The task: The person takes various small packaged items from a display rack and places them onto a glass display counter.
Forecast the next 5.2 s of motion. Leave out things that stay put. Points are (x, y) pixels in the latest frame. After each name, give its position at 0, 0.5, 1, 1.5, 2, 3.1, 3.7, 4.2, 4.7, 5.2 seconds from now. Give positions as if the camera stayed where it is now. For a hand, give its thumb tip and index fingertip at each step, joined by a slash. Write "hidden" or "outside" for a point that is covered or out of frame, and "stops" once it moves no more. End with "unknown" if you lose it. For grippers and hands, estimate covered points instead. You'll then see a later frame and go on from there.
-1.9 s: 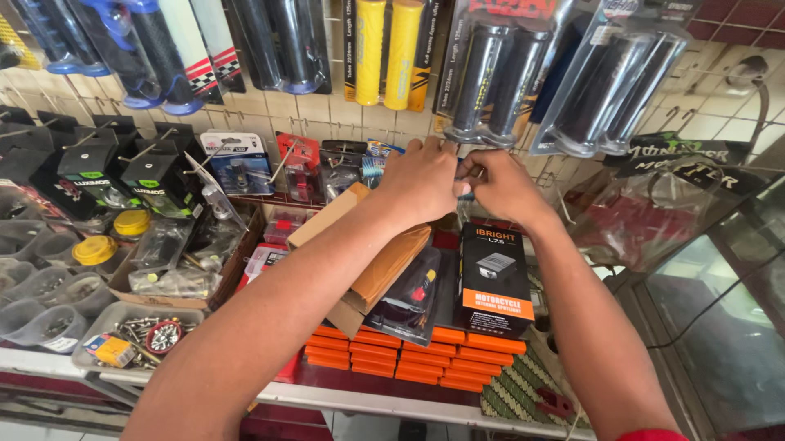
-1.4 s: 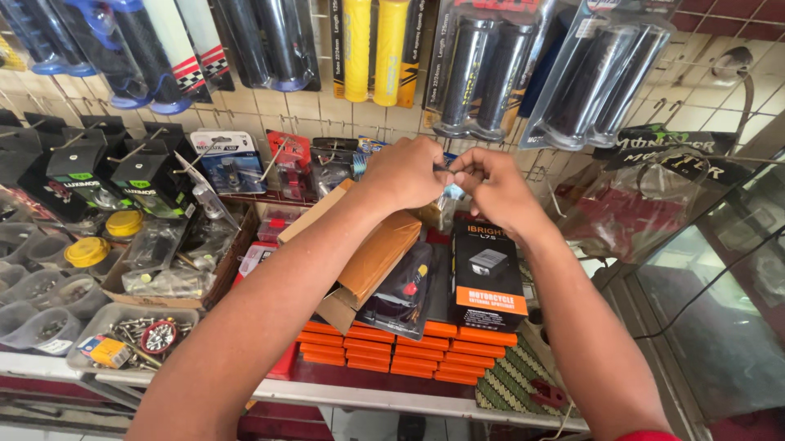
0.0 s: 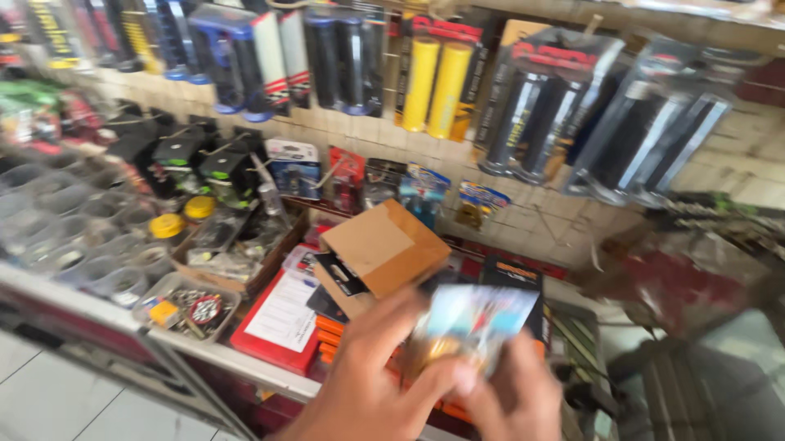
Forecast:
yellow parts packet with teal star header: (466, 333) (305, 405) outside outside hidden hidden hidden hidden hidden hidden
left hand: (461, 372)/(451, 323) outside/(291, 429) outside outside unknown
right hand: (460, 367)/(475, 312) (325, 433)/(313, 397) outside outside unknown

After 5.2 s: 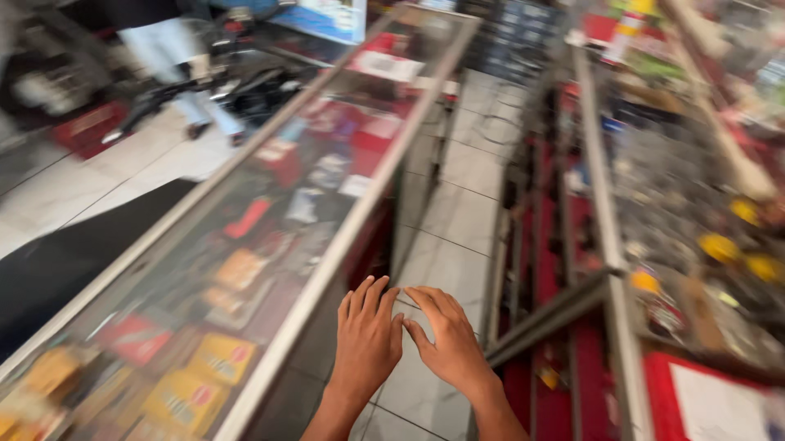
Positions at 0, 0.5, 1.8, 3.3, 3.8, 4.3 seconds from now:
left hand: (397, 321)/(394, 293) (621, 405)/(649, 377) outside outside outside outside
right hand: (407, 326)/(406, 290) (638, 411)/(663, 372) outside outside outside outside

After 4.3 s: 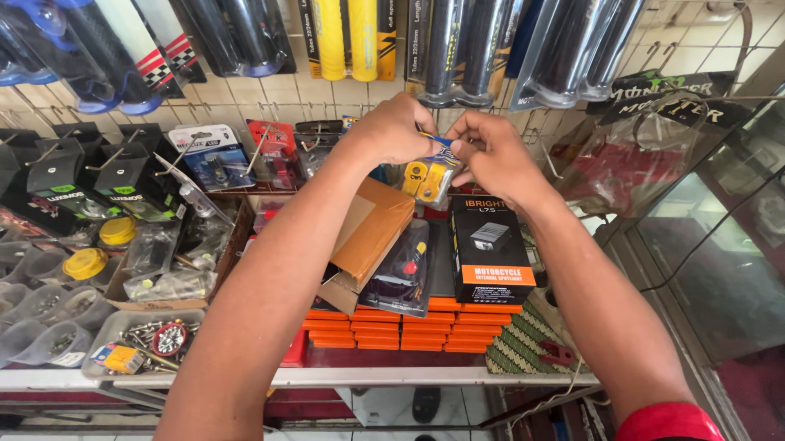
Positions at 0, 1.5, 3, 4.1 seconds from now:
yellow parts packet with blue header: (429, 175) (378, 364) hidden hidden
left hand: (435, 152)/(428, 140) (400, 381)/(365, 348) unknown
right hand: (451, 146)/(446, 145) (411, 356)/(396, 312) unknown

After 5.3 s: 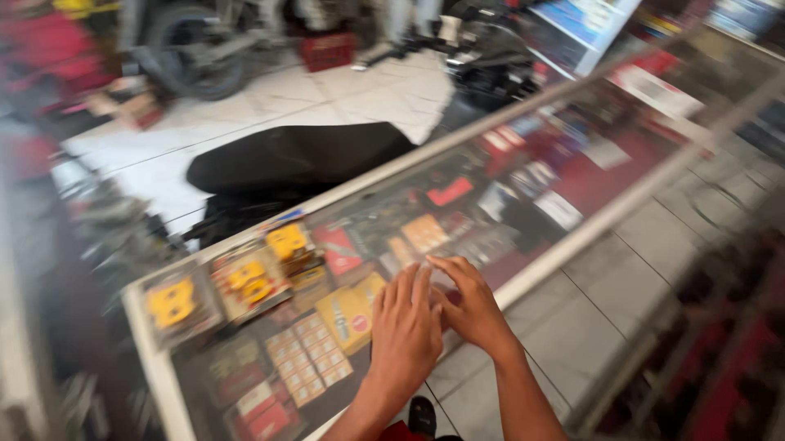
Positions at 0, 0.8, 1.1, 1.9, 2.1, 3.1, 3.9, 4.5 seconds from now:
left hand: (438, 309)/(425, 266) outside outside unknown
right hand: (430, 289)/(431, 256) outside outside unknown

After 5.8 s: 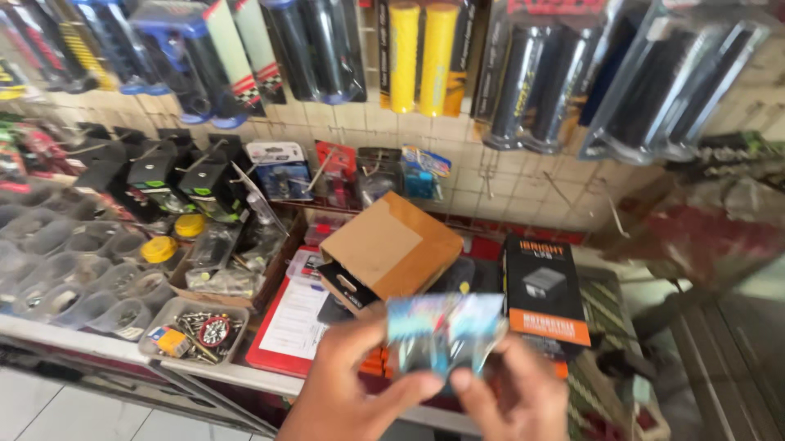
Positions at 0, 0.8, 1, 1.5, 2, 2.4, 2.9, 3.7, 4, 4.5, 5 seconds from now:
blue parts packet with teal star header: (442, 339) outside outside outside outside hidden hidden hidden hidden hidden hidden
left hand: (428, 383)/(427, 330) outside outside outside outside unknown
right hand: (462, 366)/(464, 333) outside outside outside outside unknown

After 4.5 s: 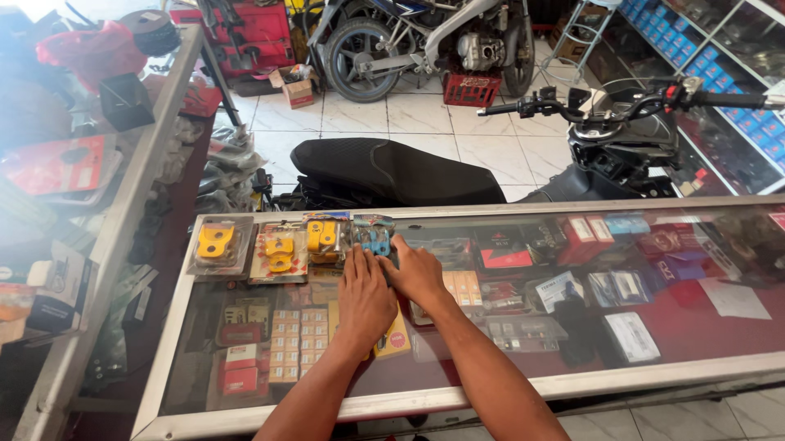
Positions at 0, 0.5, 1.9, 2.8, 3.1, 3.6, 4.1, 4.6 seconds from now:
left hand: (385, 289)/(366, 251) (400, 299)/(383, 260) outside unknown
right hand: (379, 258)/(394, 246) (395, 274)/(406, 253) outside unknown

